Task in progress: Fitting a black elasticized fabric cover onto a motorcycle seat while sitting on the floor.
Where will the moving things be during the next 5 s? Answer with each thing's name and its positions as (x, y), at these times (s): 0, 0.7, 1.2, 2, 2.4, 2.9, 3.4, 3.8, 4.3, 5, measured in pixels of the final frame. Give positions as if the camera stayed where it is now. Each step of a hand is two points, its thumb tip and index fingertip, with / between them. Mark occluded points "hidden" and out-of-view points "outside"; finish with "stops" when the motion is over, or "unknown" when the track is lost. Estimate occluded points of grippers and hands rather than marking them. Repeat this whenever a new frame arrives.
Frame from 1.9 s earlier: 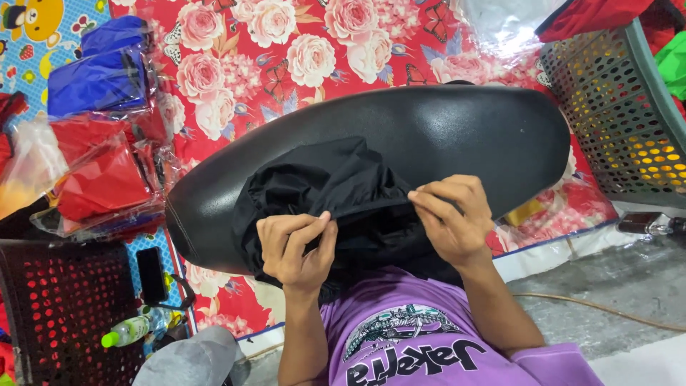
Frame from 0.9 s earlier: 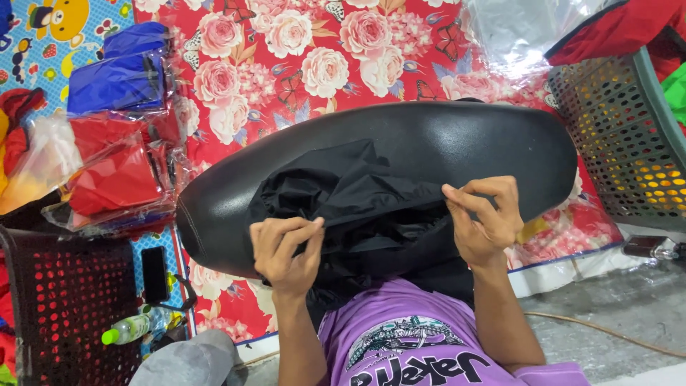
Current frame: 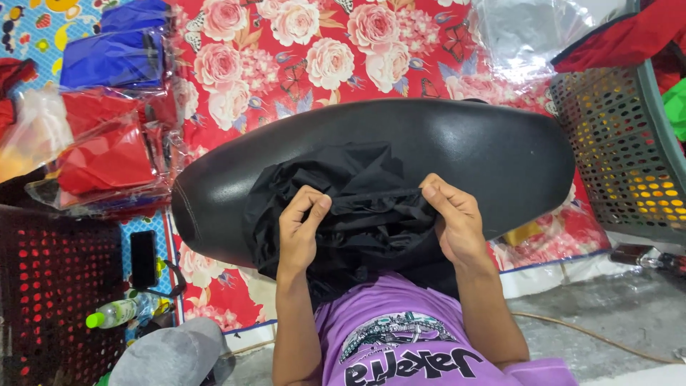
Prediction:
black elasticized fabric seat cover: (345, 214) (347, 210) (345, 200) (405, 189) (396, 200) (394, 203) (395, 203) (391, 204) (363, 123) (370, 106)
left hand: (327, 195)/(330, 216) (327, 211)/(333, 225) (385, 211)/(395, 223) (354, 231)/(355, 244) (332, 203)/(337, 214) (303, 200)/(307, 210) (302, 206)/(305, 212) (336, 197)/(336, 203) outside/(297, 4) (312, 61)/(313, 60)
right hand: (429, 187)/(425, 214) (449, 195)/(436, 222) (447, 193)/(434, 222) (485, 206)/(475, 218) (451, 174)/(447, 183) (482, 173)/(489, 181) (480, 176)/(485, 183) (447, 176)/(450, 182) (399, 14)/(382, 0) (387, 41)/(390, 41)

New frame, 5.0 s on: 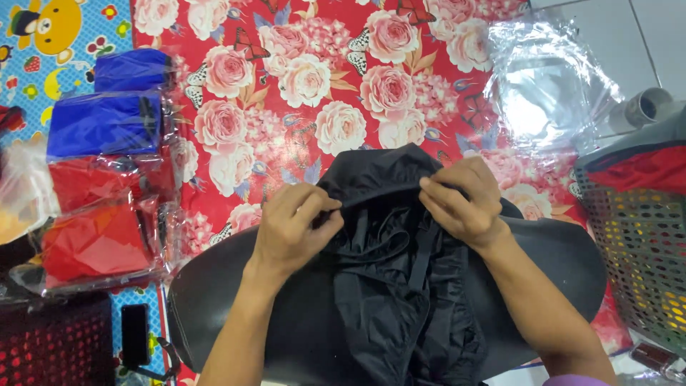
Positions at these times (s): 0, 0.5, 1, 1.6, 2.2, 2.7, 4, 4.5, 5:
black elasticized fabric seat cover: (399, 263) (398, 224) (404, 220) (387, 265) (410, 283) (405, 277) (413, 277) (417, 255) (419, 239)
left hand: (333, 200)/(334, 206) (350, 190)/(349, 189) (355, 188)/(351, 187) (327, 199)/(325, 220) (353, 202)/(349, 207) (343, 192)/(344, 216) (331, 195)/(334, 210) (327, 195)/(334, 208) (299, 189)/(310, 205)
right hand: (419, 182)/(422, 184) (418, 191)/(421, 187) (415, 178)/(422, 185) (429, 182)/(428, 191) (403, 192)/(402, 196) (420, 180)/(413, 197) (406, 218)/(406, 209) (452, 172)/(445, 174) (478, 165)/(468, 172)

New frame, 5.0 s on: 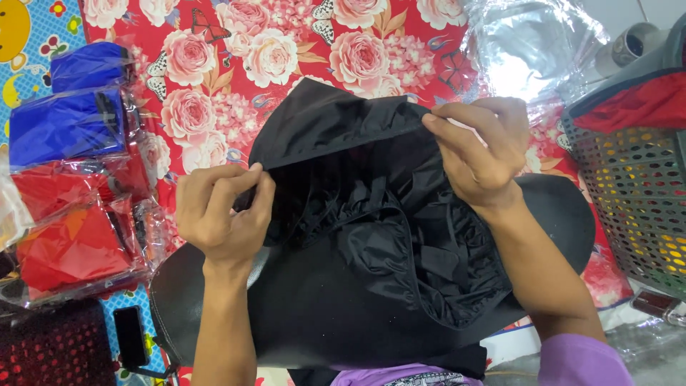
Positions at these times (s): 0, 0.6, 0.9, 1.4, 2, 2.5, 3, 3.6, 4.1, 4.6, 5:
black elasticized fabric seat cover: (381, 198) (386, 214) (385, 215) (386, 215) (385, 218) (384, 219) (383, 219) (381, 217) (382, 217) (379, 212) (385, 214)
left hand: (248, 160)/(261, 175) (299, 164)/(301, 158) (305, 172)/(307, 162) (297, 166)/(300, 159) (296, 168)/(301, 166) (303, 173)/(304, 180) (301, 170)/(302, 182) (291, 159)/(295, 179) (289, 160)/(296, 182) (256, 156)/(271, 153) (331, 190)/(324, 163)
right hand: (435, 109)/(425, 119) (391, 146)/(383, 138) (402, 142)/(385, 143) (399, 141)/(386, 144) (392, 155)/(386, 162) (395, 152)/(392, 169) (378, 171)/(355, 160) (394, 142)/(389, 132) (394, 141)/(392, 134) (381, 147)/(386, 133) (381, 172)/(379, 173)

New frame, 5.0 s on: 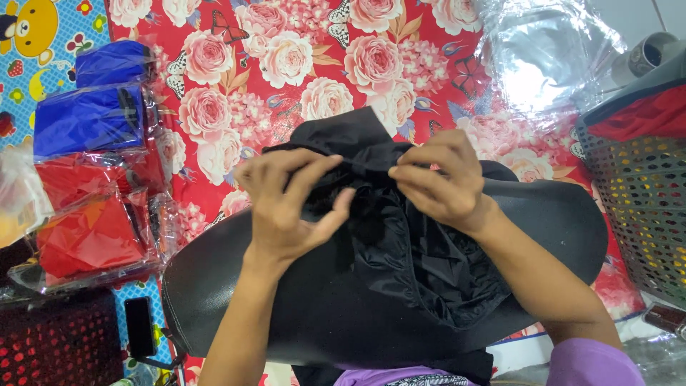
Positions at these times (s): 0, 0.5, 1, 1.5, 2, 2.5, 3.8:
black elasticized fabric seat cover: (397, 212) (393, 210) (373, 179) (379, 172) (381, 182) (374, 184) (372, 176)
left hand: (344, 187)/(339, 159) (324, 168)/(333, 177) (300, 168)/(310, 180) (267, 164)/(278, 181) (326, 174)/(325, 162) (307, 157)/(310, 180) (361, 186)/(356, 177)
right hand: (394, 171)/(392, 172) (396, 172)/(394, 175) (433, 140)/(430, 145) (451, 115)/(450, 126) (400, 143)/(399, 135) (413, 135)/(417, 150) (401, 183)/(398, 192)

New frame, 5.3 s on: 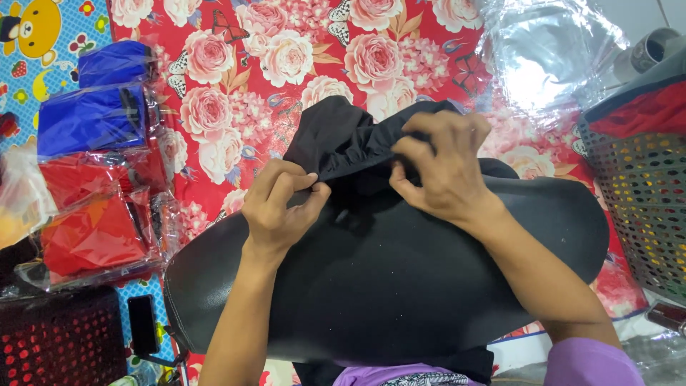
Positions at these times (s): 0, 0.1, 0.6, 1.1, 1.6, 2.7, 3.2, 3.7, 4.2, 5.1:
black elasticized fabric seat cover: (364, 148) (363, 147) (372, 148) (368, 150) (366, 158) (364, 152) (365, 148) (356, 142) (358, 138) (349, 142)
left hand: (307, 170)/(312, 183) (309, 173)/(314, 186) (306, 168)/(307, 179) (306, 159)/(311, 162) (315, 157)/(313, 178) (295, 162)/(303, 174) (355, 176)/(357, 180) (352, 175)/(355, 182) (347, 177)/(357, 176) (294, 158)/(300, 168)
right hand: (401, 157)/(400, 150) (393, 148)/(386, 146) (445, 116)/(439, 131) (430, 126)/(429, 130) (405, 135)/(406, 156) (432, 140)/(434, 161) (433, 166)/(425, 193) (419, 163)/(415, 188) (390, 173)/(397, 191) (428, 126)/(428, 129)

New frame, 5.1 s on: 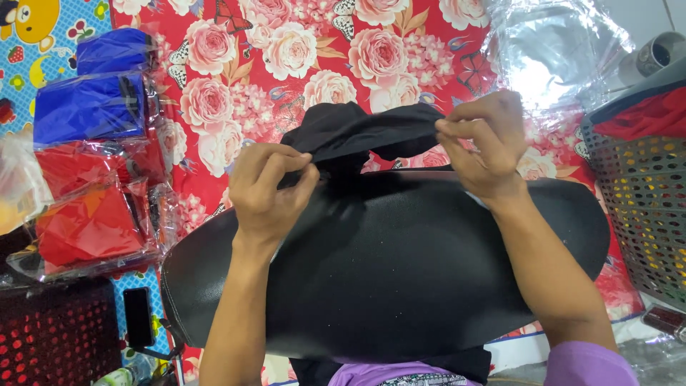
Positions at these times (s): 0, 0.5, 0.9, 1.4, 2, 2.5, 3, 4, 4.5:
black elasticized fabric seat cover: (356, 137) (356, 153) (356, 153) (354, 149) (364, 145) (368, 144) (360, 146) (365, 125) (354, 135)
left hand: (299, 152)/(305, 162) (330, 158)/(333, 175) (327, 155)/(331, 172) (314, 154)/(313, 171) (330, 162)/(347, 167) (318, 165)/(341, 171) (362, 176)/(362, 192) (293, 149)/(298, 168) (332, 153)/(333, 137)
right hand: (437, 123)/(437, 125) (405, 131)/(406, 154) (405, 130)/(410, 154) (410, 137)/(409, 142) (438, 147)/(426, 167) (417, 153)/(413, 176) (403, 160)/(408, 177) (454, 104)/(451, 111) (406, 129)/(404, 128)

